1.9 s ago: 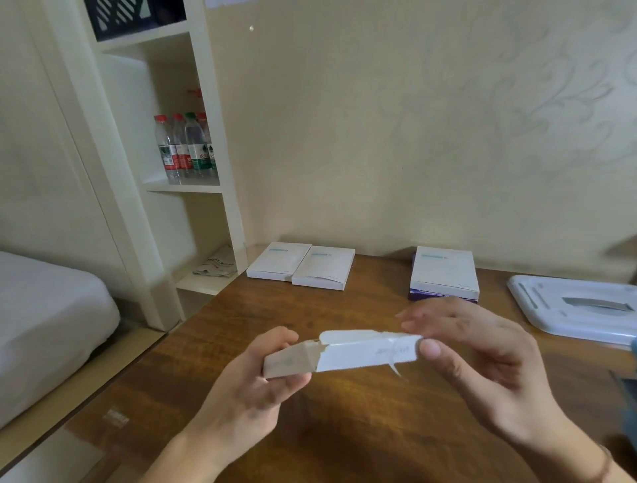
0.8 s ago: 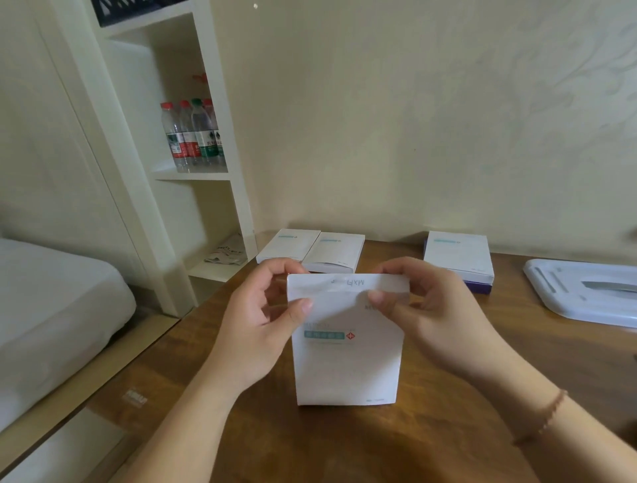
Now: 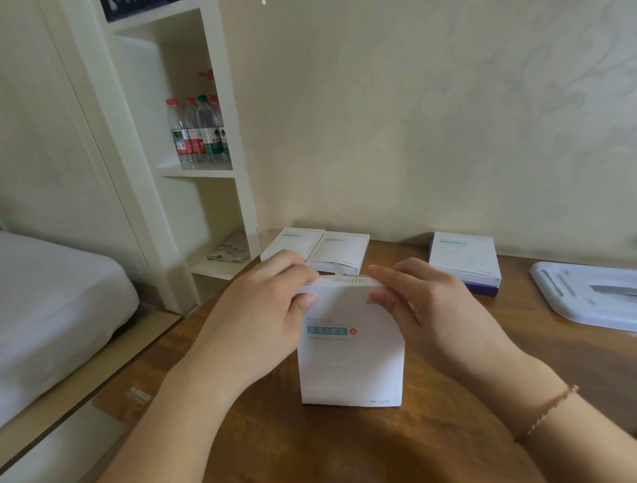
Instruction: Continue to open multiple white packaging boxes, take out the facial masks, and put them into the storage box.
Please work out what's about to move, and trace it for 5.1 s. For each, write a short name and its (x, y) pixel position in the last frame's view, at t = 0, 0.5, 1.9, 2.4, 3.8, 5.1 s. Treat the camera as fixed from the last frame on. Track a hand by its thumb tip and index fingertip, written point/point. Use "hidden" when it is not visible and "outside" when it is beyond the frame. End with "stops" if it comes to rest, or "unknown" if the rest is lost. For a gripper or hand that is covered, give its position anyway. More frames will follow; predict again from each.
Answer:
white mask packaging box: (351, 342) (365, 384) (469, 244) stops
white mask packaging box: (338, 251) (338, 251) (342, 243) (356, 311) (478, 449) (471, 454)
left hand: (310, 291)/(319, 273) (336, 363)/(311, 307) (368, 266)/(346, 241) (342, 352)/(358, 302) (421, 366)/(398, 337) (429, 348)/(414, 329)
right hand: (376, 288)/(366, 263) (386, 382)/(408, 333) (411, 249)/(418, 234) (415, 310)/(413, 286) (485, 402)/(495, 316) (459, 351)/(458, 327)

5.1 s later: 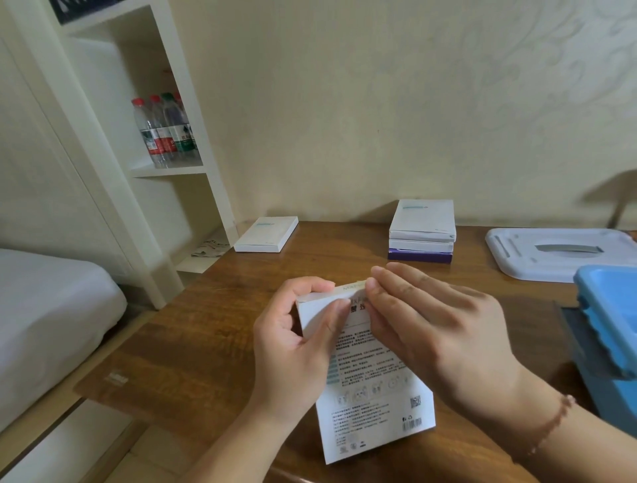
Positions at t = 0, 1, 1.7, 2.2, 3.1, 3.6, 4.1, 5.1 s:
white mask packaging box: (366, 376) (362, 363) (362, 347) (361, 351) (364, 351) (358, 352) (356, 349) (322, 326)
left hand: (344, 299)/(335, 286) (344, 287)/(334, 275) (342, 292)/(347, 276) (342, 293)/(340, 248) (356, 310)/(356, 277) (362, 319)/(321, 267) (359, 313)/(303, 256) (346, 359)/(308, 306)
right hand: (377, 302)/(377, 282) (379, 279)/(369, 275) (379, 236)/(375, 245) (367, 267)/(361, 279) (407, 279)/(391, 286) (396, 274)/(381, 281) (386, 279)/(353, 271) (368, 326)/(393, 347)

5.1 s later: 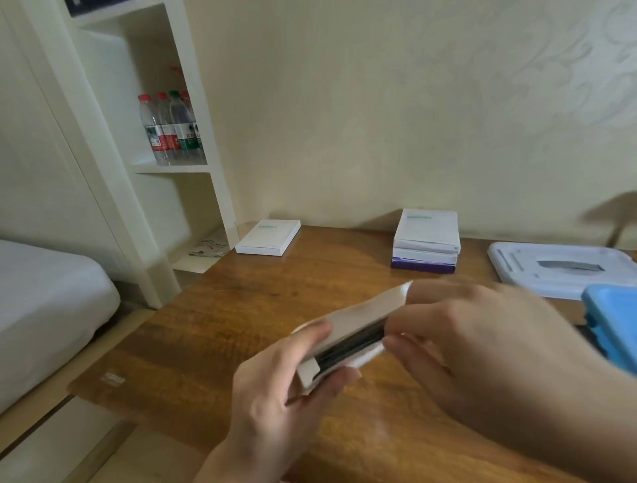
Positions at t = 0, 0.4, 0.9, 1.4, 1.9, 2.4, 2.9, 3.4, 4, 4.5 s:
white mask packaging box: (343, 337) (350, 356) (340, 346) (330, 344) (329, 331) (317, 323) (309, 319) stops
white facial mask sachet: hidden (362, 371) (346, 378) (352, 393) (392, 381) (393, 379) (528, 411) outside outside outside
left hand: (359, 370)/(323, 314) (365, 397)/(340, 340) (380, 398)/(351, 343) (376, 405)/(363, 352) (359, 400)/(365, 344) (341, 394)/(357, 338) (576, 434)/(575, 297) outside (636, 316)/outside (622, 313)/outside
right hand: (388, 337)/(410, 360) (380, 370)/(357, 349) (415, 405)/(403, 409) (389, 401)/(392, 408) (421, 423)/(427, 423) (427, 378)/(448, 349) (606, 401)/(605, 357) outside outside outside

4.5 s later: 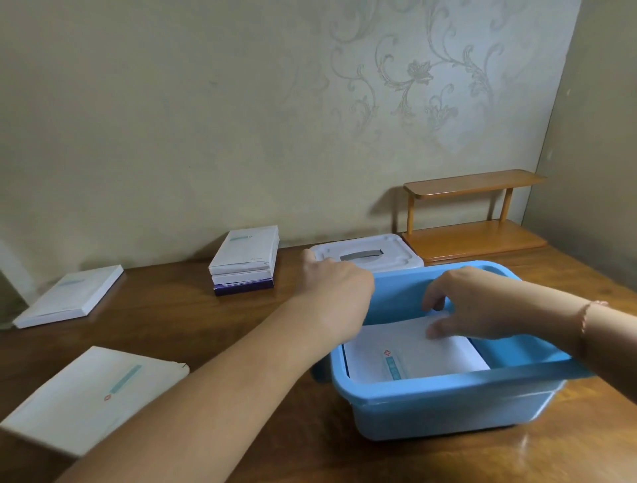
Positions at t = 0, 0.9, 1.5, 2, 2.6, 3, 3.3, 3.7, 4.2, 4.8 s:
white mask packaging box: (95, 396) (91, 399) (75, 398) (75, 396) (76, 393) (88, 401) (87, 393) stops
white facial mask sachet: (410, 353) (315, 367) (315, 367) (315, 367) (315, 367) (315, 367) (315, 367) (315, 367) (315, 367) hidden
white facial mask sachet: hidden hidden hidden (113, 407) (128, 430) (194, 413) (171, 384) (208, 369) (429, 308) (413, 350)
left hand: (348, 300)/(359, 298) (93, 436)/(97, 441) outside/(19, 432) (20, 427)/(40, 424) (51, 426)/(74, 426) (147, 469)/(138, 412) (170, 387)/(168, 384) (199, 384)/(185, 318) (360, 267)/(366, 249) (353, 311)/(360, 323)
right hand: (421, 329)/(419, 310) (145, 470)/(152, 448) (99, 434)/(92, 431) (101, 425)/(94, 412) (134, 442)/(155, 459) (216, 403)/(217, 392) (163, 414)/(172, 380) outside/(276, 340) (465, 289)/(441, 262) (440, 347)/(422, 303)

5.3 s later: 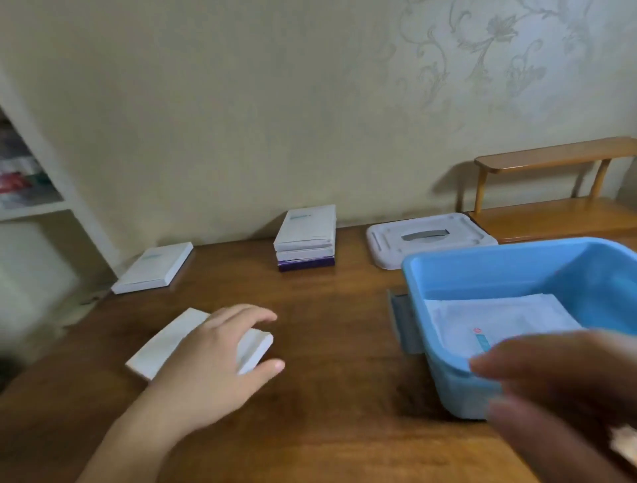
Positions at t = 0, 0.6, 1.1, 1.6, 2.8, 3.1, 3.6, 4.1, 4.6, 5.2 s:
white mask packaging box: (181, 342) (183, 350) (192, 341) (189, 342) (194, 351) (194, 351) (194, 351) (194, 351) (208, 351) (206, 343)
white facial mask sachet: hidden hidden (203, 360) (208, 374) (293, 342) (412, 299) (518, 317) (504, 328) (439, 338) (439, 338)
left hand: (291, 363)/(287, 319) (178, 360)/(187, 370) (148, 356)/(162, 361) (158, 359)/(169, 369) (250, 329)/(237, 303) (336, 275)/(335, 248) (470, 282)/(470, 258) (483, 288)/(474, 255) (246, 429)/(224, 360) (146, 357)/(162, 377)
right hand: (400, 358)/(389, 358) (236, 397)/(223, 390) (184, 380)/(180, 359) (240, 409)/(231, 410) (344, 365)/(341, 322) (471, 315)/(474, 235) (559, 297)/(526, 265) (522, 305)/(524, 255) (268, 438)/(263, 472) (197, 390)/(194, 388)

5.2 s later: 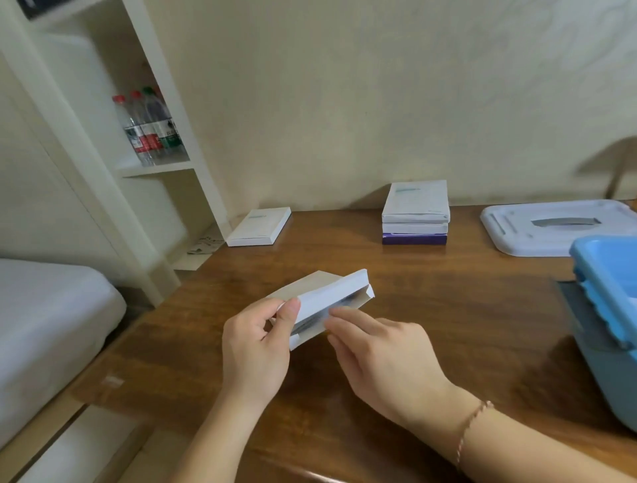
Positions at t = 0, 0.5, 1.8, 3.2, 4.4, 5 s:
white mask packaging box: (314, 301) (323, 297) (288, 301) (288, 301) (334, 295) (339, 296)
white facial mask sachet: hidden (330, 310) (416, 253) outside outside outside
left hand: (296, 299)/(301, 321) (296, 287)/(300, 310) (398, 234)/(382, 213) (633, 277)/(636, 257) (310, 287)/(315, 294) (318, 290)/(320, 293)
right hand: (333, 340)/(327, 337) (337, 331)/(323, 309) (483, 266)/(513, 205) outside (341, 316)/(348, 326) (339, 355)/(351, 337)

